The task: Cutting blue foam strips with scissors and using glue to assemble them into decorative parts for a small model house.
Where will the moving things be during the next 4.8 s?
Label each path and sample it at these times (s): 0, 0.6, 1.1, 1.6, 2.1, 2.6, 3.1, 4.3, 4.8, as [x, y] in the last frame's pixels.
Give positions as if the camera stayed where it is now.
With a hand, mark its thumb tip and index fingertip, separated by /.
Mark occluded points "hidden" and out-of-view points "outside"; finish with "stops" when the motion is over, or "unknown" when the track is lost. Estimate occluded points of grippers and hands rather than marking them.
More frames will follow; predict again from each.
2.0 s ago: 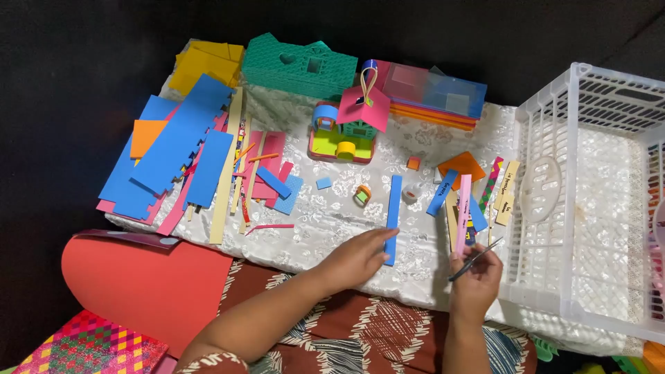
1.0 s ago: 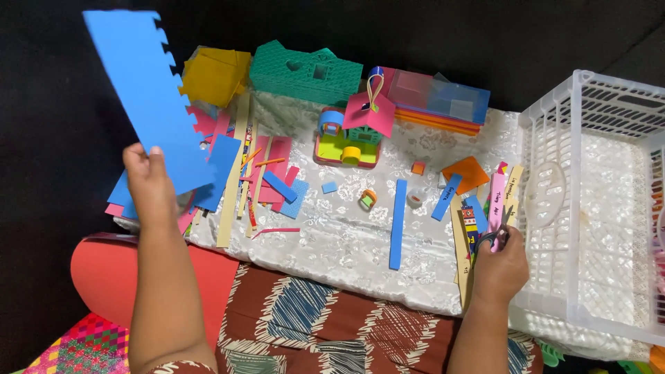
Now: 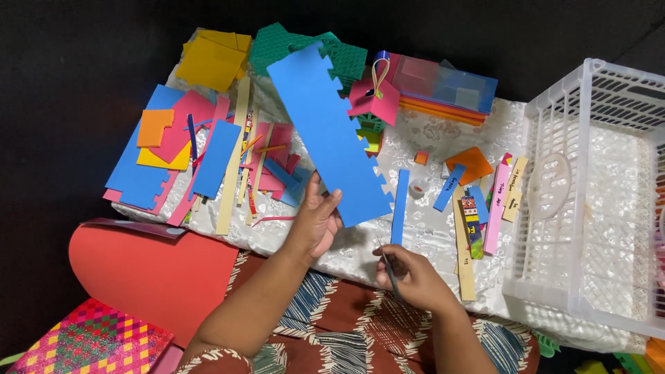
scissors: [391, 274] [371, 248] [368, 245] [368, 243] [369, 241] [371, 233] [376, 241] [373, 245] [376, 254]
blue foam sheet with jigsaw edge: [330, 135] [335, 121] [332, 118] [335, 116] [340, 118] [338, 108] [345, 116] [335, 129] [333, 131]
left hand: [340, 194]/[331, 166] [347, 185]/[330, 159] [345, 184]/[328, 159] [346, 184]/[330, 158] [349, 187]/[335, 162] [349, 185]/[346, 178] [356, 196]/[350, 204] [354, 209]/[349, 216] [343, 194]/[339, 209]
right hand: [376, 280]/[376, 257] [358, 253]/[356, 234] [356, 252]/[356, 233] [354, 253]/[357, 234] [352, 248]/[357, 229] [359, 240]/[380, 227] [362, 241]/[372, 216] [360, 242]/[359, 232] [359, 247]/[356, 234]

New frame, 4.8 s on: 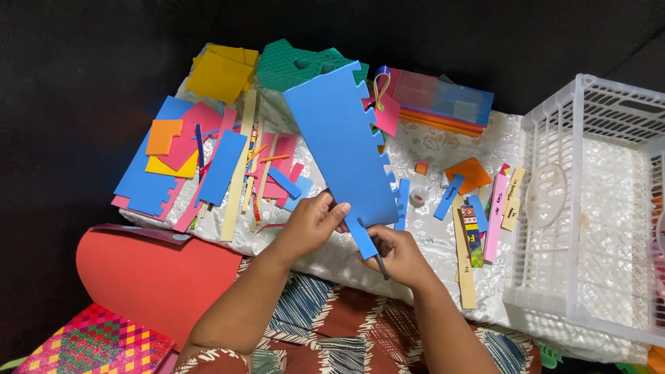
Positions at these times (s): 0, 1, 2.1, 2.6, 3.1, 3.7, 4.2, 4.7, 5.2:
scissors: [380, 264] [382, 261] [381, 247] [377, 233] stops
blue foam sheet with jigsaw edge: [342, 143] [349, 152] [350, 147] [351, 149] [354, 153] [358, 159] [355, 161] [357, 163] [359, 167]
left hand: [349, 204]/[344, 218] [356, 213]/[351, 227] [346, 188]/[344, 206] [349, 194]/[348, 213] [352, 198]/[350, 217] [355, 203]/[351, 222] [349, 194]/[345, 210] [351, 191]/[347, 216] [353, 196]/[349, 220]
right hand: [363, 257]/[361, 244] [364, 253]/[363, 242] [366, 246]/[364, 233] [362, 245]/[362, 234] [363, 243]/[362, 230] [364, 242]/[362, 230] [364, 240]/[363, 229] [360, 239]/[359, 227] [359, 238]/[359, 225]

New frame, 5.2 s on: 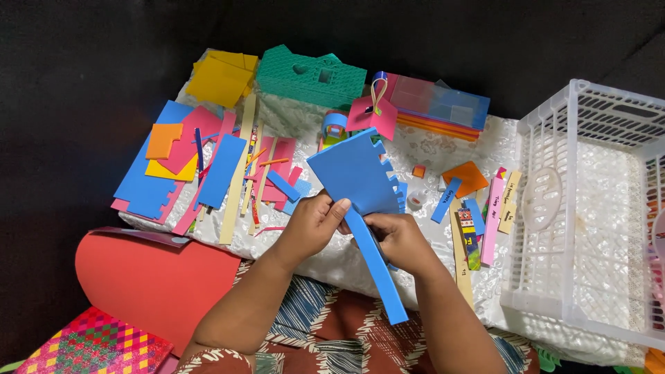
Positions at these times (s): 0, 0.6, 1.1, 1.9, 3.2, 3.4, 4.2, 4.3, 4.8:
blue foam sheet with jigsaw edge: [355, 172] [358, 173] [358, 168] [360, 169] [365, 181] [369, 185] [370, 185] stops
left hand: [350, 201]/[346, 224] [350, 205]/[347, 229] [344, 193]/[343, 223] [345, 194]/[345, 218] [347, 193]/[347, 222] [347, 199]/[348, 224] [341, 196]/[348, 213] stops
right hand: [356, 243]/[356, 230] [356, 241]/[354, 226] [355, 233]/[356, 223] [358, 231]/[355, 215] [357, 237]/[356, 223] [358, 232]/[357, 220] [355, 235]/[354, 218] [355, 230]/[355, 216] [358, 228]/[356, 210]

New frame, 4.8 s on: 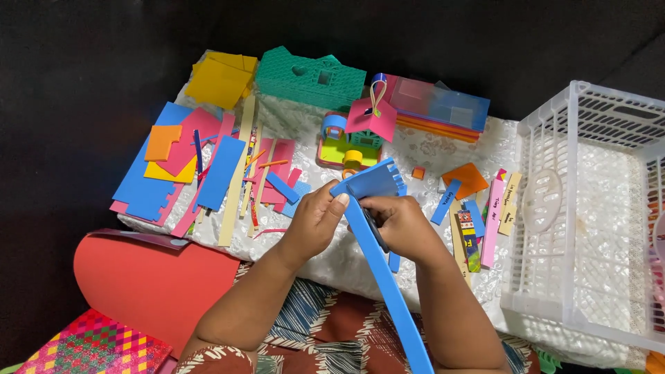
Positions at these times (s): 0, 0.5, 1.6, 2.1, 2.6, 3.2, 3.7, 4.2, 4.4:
scissors: [375, 229] [375, 229] [370, 226] [356, 244] [427, 255] [402, 244] [413, 244] [386, 261] [390, 252]
blue foam sheet with jigsaw edge: [372, 181] [371, 177] [366, 178] [337, 183] [157, 125] [167, 153] stops
blue foam strip: [395, 261] [395, 261] [395, 261] [395, 261] [395, 261] [398, 218] [391, 219] [352, 240] [352, 235]
long blue foam strip: hidden hidden hidden [369, 248] [120, 114] [254, 176] [332, 231] [339, 215] [345, 209]
left hand: [342, 192]/[348, 208] [344, 194]/[352, 204] [335, 194]/[345, 208] [308, 179]/[314, 180] [112, 182]/[116, 164] [187, 174]/[205, 161] [293, 187]/[308, 175] [312, 178]/[327, 165] [315, 176]/[331, 161]
right hand: [358, 228]/[356, 210] [355, 231]/[354, 207] [347, 227]/[349, 213] [346, 256]/[345, 243] [408, 262]/[417, 242] [388, 249]/[404, 239] [400, 247]/[410, 237] [363, 266]/[372, 254] [365, 255]/[374, 244]

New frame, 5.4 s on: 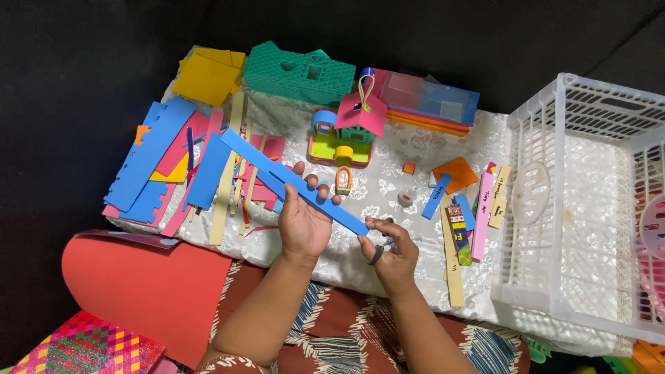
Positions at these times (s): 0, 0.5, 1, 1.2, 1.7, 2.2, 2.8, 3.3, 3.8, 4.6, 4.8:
scissors: [380, 249] [380, 252] [378, 255] [381, 254] [381, 254] [397, 252] [393, 253] [391, 254] [388, 254] [377, 254] [376, 253]
blue foam strip: [317, 203] [317, 203] [316, 205] [317, 204] [315, 205] [337, 229] [368, 232] [368, 232] [368, 233] [355, 232] [355, 232]
long blue foam strip: [294, 183] [293, 184] [292, 185] [292, 184] [291, 184] [341, 195] [380, 219] [381, 222] [380, 223] [365, 224] [365, 225]
left hand: [281, 184]/[300, 164] [277, 184]/[295, 164] [279, 186]/[296, 167] [278, 187]/[295, 167] [282, 186]/[297, 168] [335, 199]/[352, 195] [359, 231]/[366, 238] [360, 232]/[368, 238] [360, 233]/[370, 236] [347, 232]/[357, 233] [348, 233]/[358, 236]
right hand: [357, 237]/[376, 226] [356, 240]/[377, 226] [352, 245]/[376, 228] [355, 243]/[376, 231] [356, 241]/[376, 234] [374, 252]/[378, 225] [377, 263]/[377, 247] [377, 264]/[380, 253] [373, 268]/[380, 257] [360, 263]/[368, 259] [360, 260]/[366, 257]

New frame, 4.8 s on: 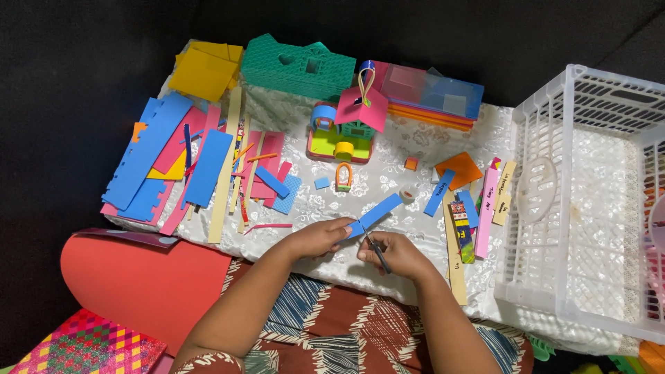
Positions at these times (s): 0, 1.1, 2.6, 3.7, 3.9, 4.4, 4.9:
scissors: [375, 250] [419, 248] [493, 220] [491, 228] stops
blue foam strip: [352, 230] [312, 238] [369, 230] [392, 211] [385, 209] stops
long blue foam strip: [364, 222] [367, 206] [356, 232] [377, 207] [373, 202] [348, 202] [395, 198]
short blue foam offcut: hidden [374, 189] [221, 155] stops
left hand: [347, 230]/[357, 233] [369, 212]/[360, 196] [356, 218]/[359, 193] [388, 190]/[382, 169] [381, 186]/[381, 161] [320, 172]/[336, 165] [351, 189]/[334, 167]
right hand: [358, 258]/[365, 254] [394, 254]/[406, 237] [480, 228]/[498, 227] unknown

